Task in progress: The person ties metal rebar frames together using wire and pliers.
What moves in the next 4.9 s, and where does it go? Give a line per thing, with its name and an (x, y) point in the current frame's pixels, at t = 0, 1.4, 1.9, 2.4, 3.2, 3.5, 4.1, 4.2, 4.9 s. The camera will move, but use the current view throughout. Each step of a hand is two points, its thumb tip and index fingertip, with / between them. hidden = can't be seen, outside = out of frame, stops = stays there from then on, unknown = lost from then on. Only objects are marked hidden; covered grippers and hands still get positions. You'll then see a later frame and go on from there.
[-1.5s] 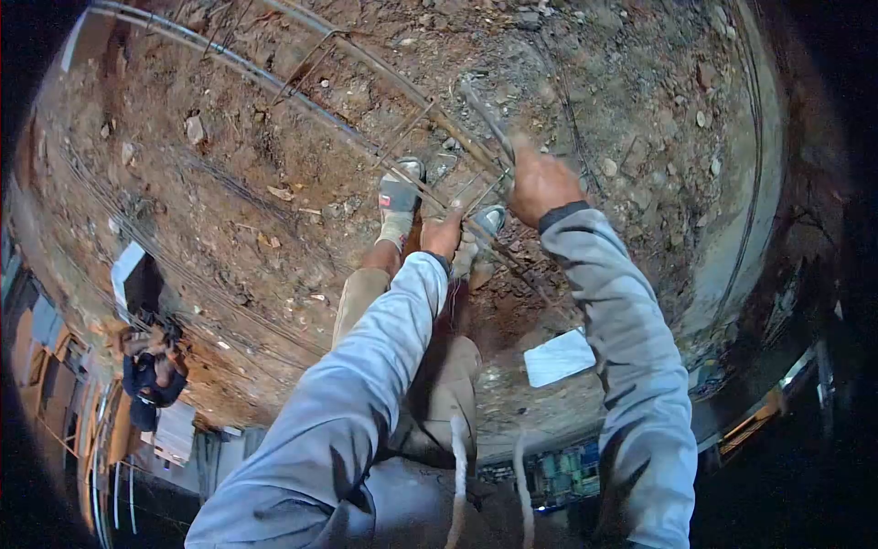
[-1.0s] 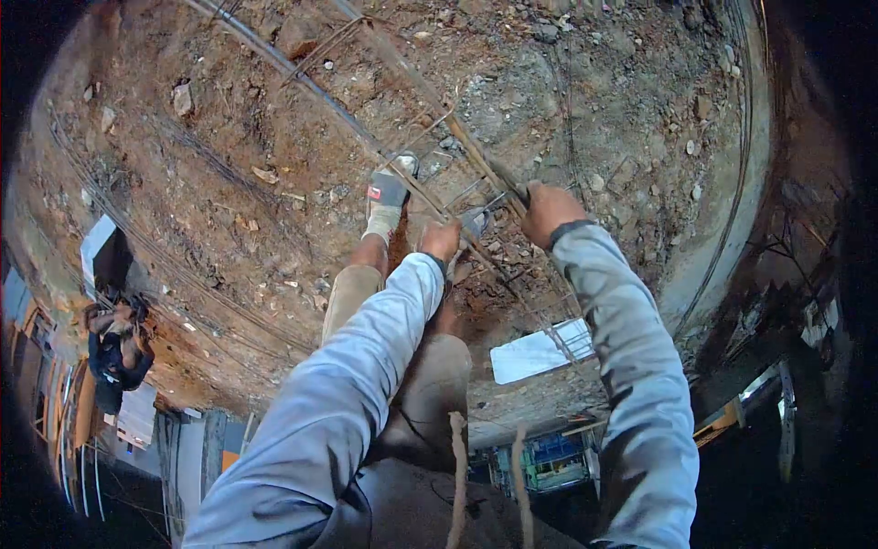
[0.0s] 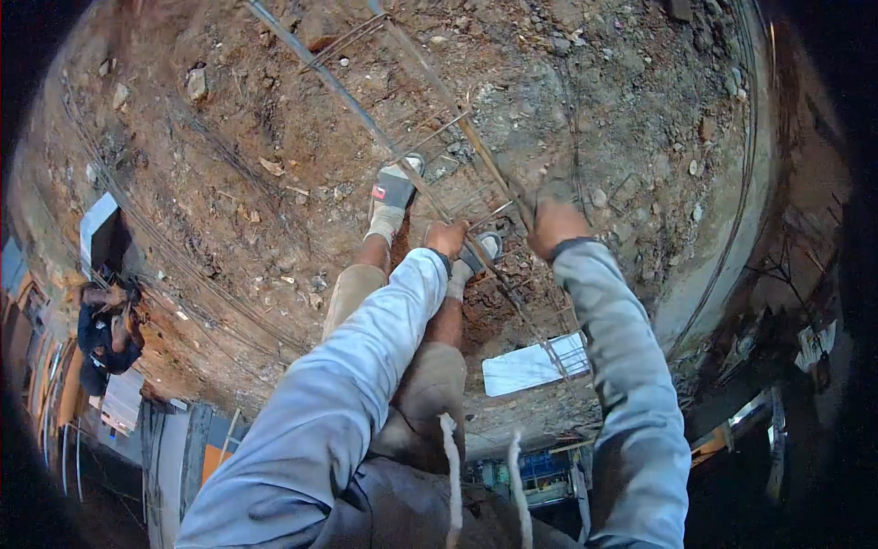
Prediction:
metal pliers: (523, 203) (583, 364) stops
long rebar cage: (436, 148) (566, 327) stops
left hand: (466, 222)/(449, 228) (599, 344)/(580, 357) (667, 411)/(647, 423) (713, 516)/(686, 528) (740, 516)/(721, 516) (732, 515)/(712, 511) unknown
right hand: (539, 223)/(545, 206) (511, 393)/(512, 382) (521, 466)/(514, 464) outside (573, 534)/(573, 527) outside outside outside (549, 472)/(557, 459)

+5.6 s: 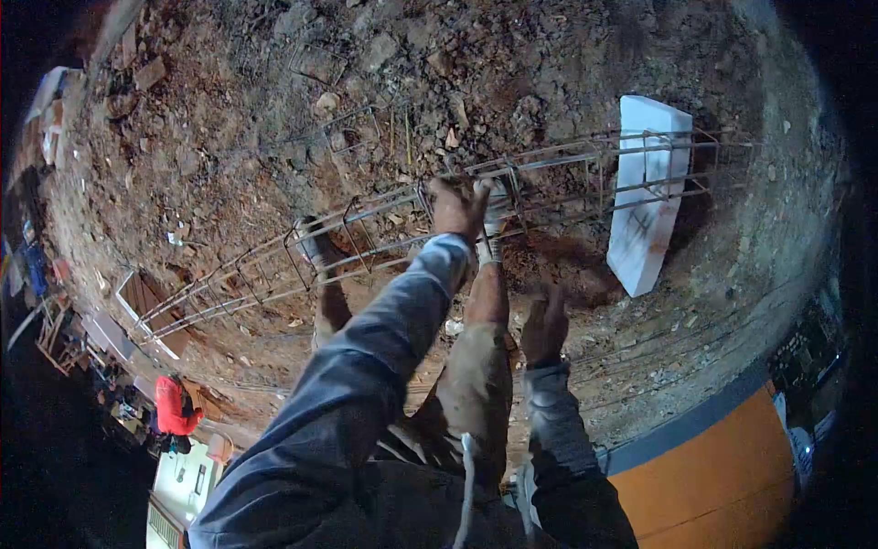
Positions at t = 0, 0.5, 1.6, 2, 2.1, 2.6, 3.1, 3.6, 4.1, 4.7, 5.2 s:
metal pliers: (475, 220) (382, 257) stops
left hand: (485, 186)/(437, 186) (392, 245)/(371, 229) (402, 194)/(414, 185) (422, 200)/(420, 188) (425, 205)/(422, 187) (419, 208)/(425, 180) (418, 201)/(403, 195) (414, 200)/(417, 201) (412, 204)/(411, 205) (411, 200)/(414, 197) (409, 190)/(411, 190)
right hand: (538, 293)/(548, 277) (486, 256)/(482, 255) (435, 202)/(438, 199) stops

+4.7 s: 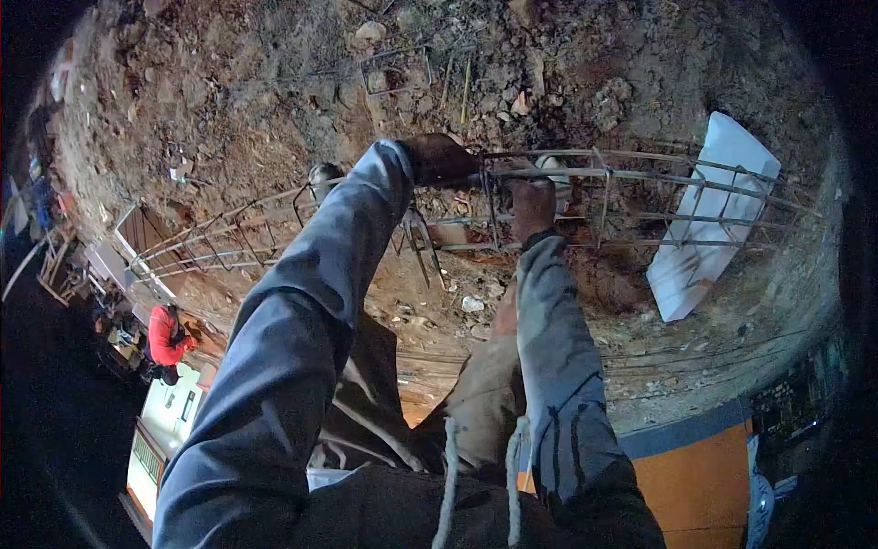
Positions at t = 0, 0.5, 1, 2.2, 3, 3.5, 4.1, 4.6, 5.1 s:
metal pliers: (421, 244) (421, 244) (421, 244) (421, 244) (421, 244) (421, 244) (421, 244) (421, 244) (404, 142)
long rebar cage: (446, 203) (446, 203) (446, 203) (446, 203) (446, 203) (419, 210) (418, 210) (412, 210) (363, 224)
left hand: (469, 178)/(471, 173) (468, 166)/(470, 164) (465, 176)/(453, 176) (452, 184)/(452, 143) (463, 187)/(465, 177) (450, 193)/(450, 161) (469, 203)/(457, 176) (469, 197)/(463, 177) (460, 191)/(468, 175)
right hand: (502, 180)/(505, 191) (504, 191)/(504, 187) (502, 190)/(507, 198) (504, 208)/(508, 210) (498, 214)/(505, 205) (503, 218)/(507, 218) (460, 174)/(460, 167) (468, 207)/(487, 204) (401, 131)/(394, 127)

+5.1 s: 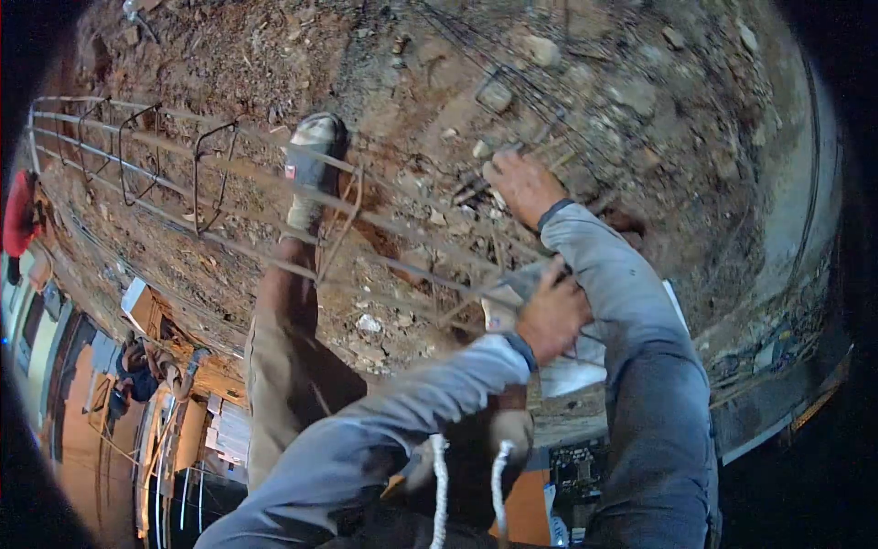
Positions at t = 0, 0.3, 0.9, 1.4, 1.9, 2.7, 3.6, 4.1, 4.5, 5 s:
metal pliers: (483, 185) (478, 190) (650, 205) (687, 268) (644, 358) (636, 318) (587, 373) (621, 358) (633, 336) (621, 359)
long rebar cage: (377, 244) (375, 245) (445, 274) (483, 428) (483, 428) (469, 303) (467, 293) stops
left hand: (579, 322)/(586, 307) (578, 318)/(588, 295) (584, 317)/(594, 291) (736, 381)/(708, 331) (625, 387)/(624, 385) (598, 357)/(601, 348) (614, 351)/(616, 351) (619, 327)/(625, 339) (616, 310)/(633, 316) (617, 324)/(629, 334)
right hand: (504, 183)/(495, 170) (491, 179)/(479, 168) (685, 296)/(691, 270) (685, 392)/(705, 378) (624, 437)/(623, 423) (666, 347)/(672, 327) (578, 408)/(570, 404) (636, 399)/(646, 396) (655, 389)/(674, 354) (630, 404)/(640, 397)

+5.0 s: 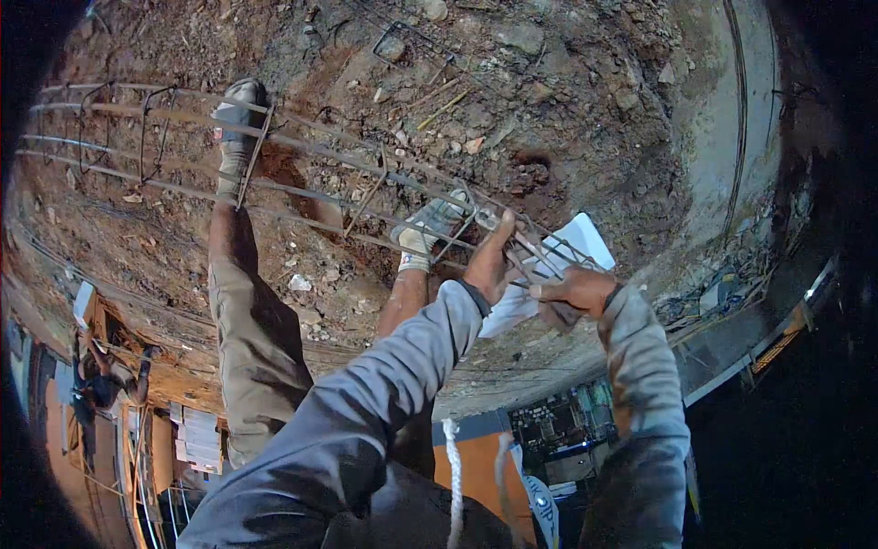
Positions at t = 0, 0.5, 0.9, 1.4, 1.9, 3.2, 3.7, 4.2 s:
metal pliers: (524, 255) (533, 235) (530, 228) (498, 266) (514, 248) (489, 268) (482, 253) (482, 253)
left hand: (506, 214)/(525, 228) (504, 196)/(524, 209) (505, 193)/(523, 202) (495, 238)/(502, 248) (502, 230)/(517, 248) (421, 253)/(416, 259) (431, 241)/(422, 243) (405, 154)/(393, 139)
right hand: (537, 291)/(552, 292) (576, 257)/(585, 231) (571, 245)/(577, 242) (489, 311)/(501, 306) (534, 273)/(549, 269) (464, 298)/(473, 299) (390, 282)/(391, 267) (390, 213)/(391, 190)

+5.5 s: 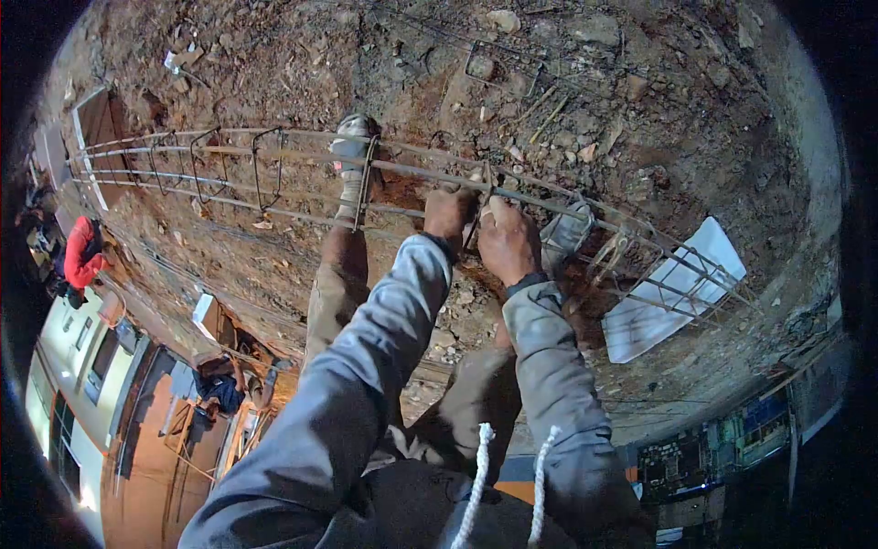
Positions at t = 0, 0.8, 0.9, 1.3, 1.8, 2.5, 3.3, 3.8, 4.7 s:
metal pliers: (604, 261) (604, 261) (604, 261) (604, 261) (605, 258) (607, 253) (545, 222) (534, 210) (554, 205)
left hand: (472, 204)/(473, 196) (469, 184)/(482, 180) (468, 174)/(485, 179) (488, 183)/(494, 177) (488, 183)/(491, 185) (489, 182)/(506, 199) (492, 203)/(502, 215) (498, 202)/(521, 212) (520, 168)/(555, 187)
right hand: (486, 212)/(491, 216) (484, 215)/(488, 205) (484, 215)/(488, 205) (489, 262)/(495, 244) (533, 216)/(540, 212) (592, 258)/(619, 259) (577, 265)/(558, 217) (555, 251)/(558, 225) (589, 234)/(613, 220)

